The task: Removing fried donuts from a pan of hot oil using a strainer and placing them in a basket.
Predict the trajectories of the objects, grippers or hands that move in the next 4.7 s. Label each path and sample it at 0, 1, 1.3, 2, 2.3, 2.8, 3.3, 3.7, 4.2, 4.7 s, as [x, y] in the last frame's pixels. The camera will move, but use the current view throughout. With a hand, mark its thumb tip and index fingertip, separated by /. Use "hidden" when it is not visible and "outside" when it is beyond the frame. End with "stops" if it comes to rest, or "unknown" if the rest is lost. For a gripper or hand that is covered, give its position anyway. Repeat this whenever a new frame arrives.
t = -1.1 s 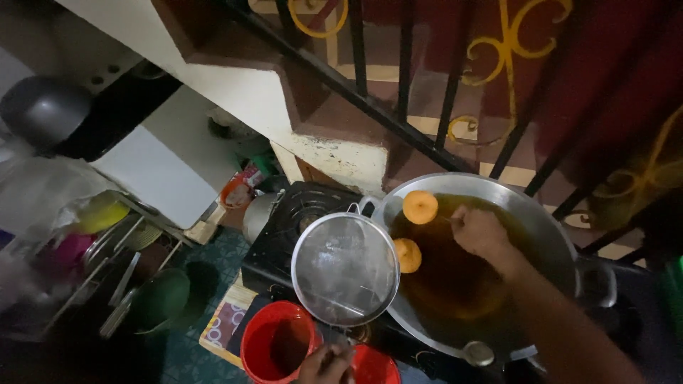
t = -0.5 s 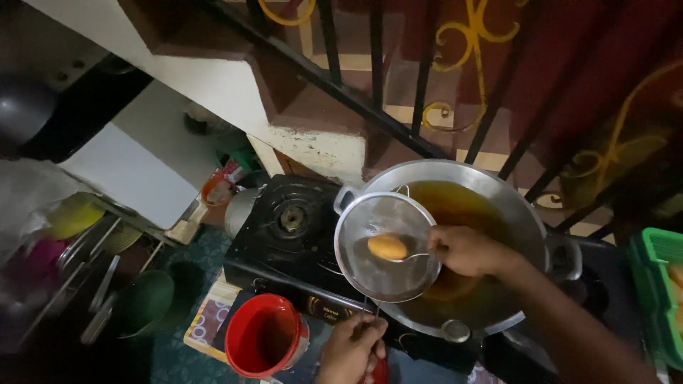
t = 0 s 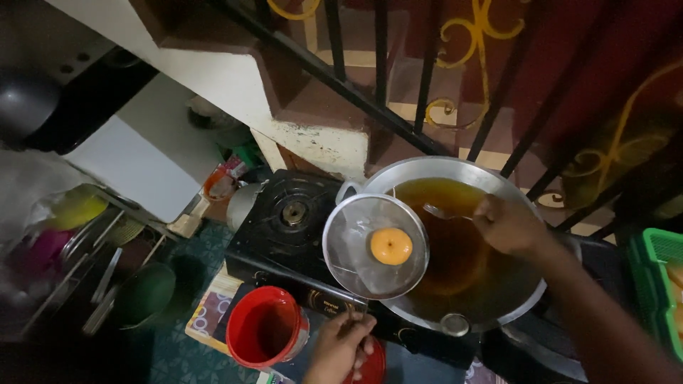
round metal mesh strainer: [376, 246] [323, 234] [324, 232] [382, 224] [415, 222] [418, 222] [425, 227] [415, 230] [272, 300] [248, 325]
metal fork: [450, 215] [403, 238] [404, 237] [459, 209] [446, 237] [495, 244] [501, 250] [497, 248] [388, 369] [373, 362]
golden fried donut: [391, 246] [341, 233] [341, 230] [395, 226] [407, 241] [410, 240] [418, 246] [411, 251] [277, 321] [253, 344]
golden fried donut: hidden [381, 234] [382, 230] [427, 191] [430, 220] [433, 216] [437, 218] [426, 217] [287, 277] [264, 302]
left hand: [372, 318]/[376, 325] [328, 309]/[335, 316] [327, 304]/[336, 313] [383, 292]/[386, 294] [417, 286]/[419, 289] [421, 292]/[425, 294] [432, 296]/[436, 303] [428, 306]/[430, 310] [298, 382]/[305, 372] outside
right hand: [473, 213]/[474, 216] [412, 238]/[411, 243] [415, 236]/[414, 242] [473, 206]/[476, 215] [468, 244]/[459, 236] [516, 263]/[510, 265] [524, 269]/[515, 270] [520, 287]/[513, 286] outside [398, 378]/[391, 359]

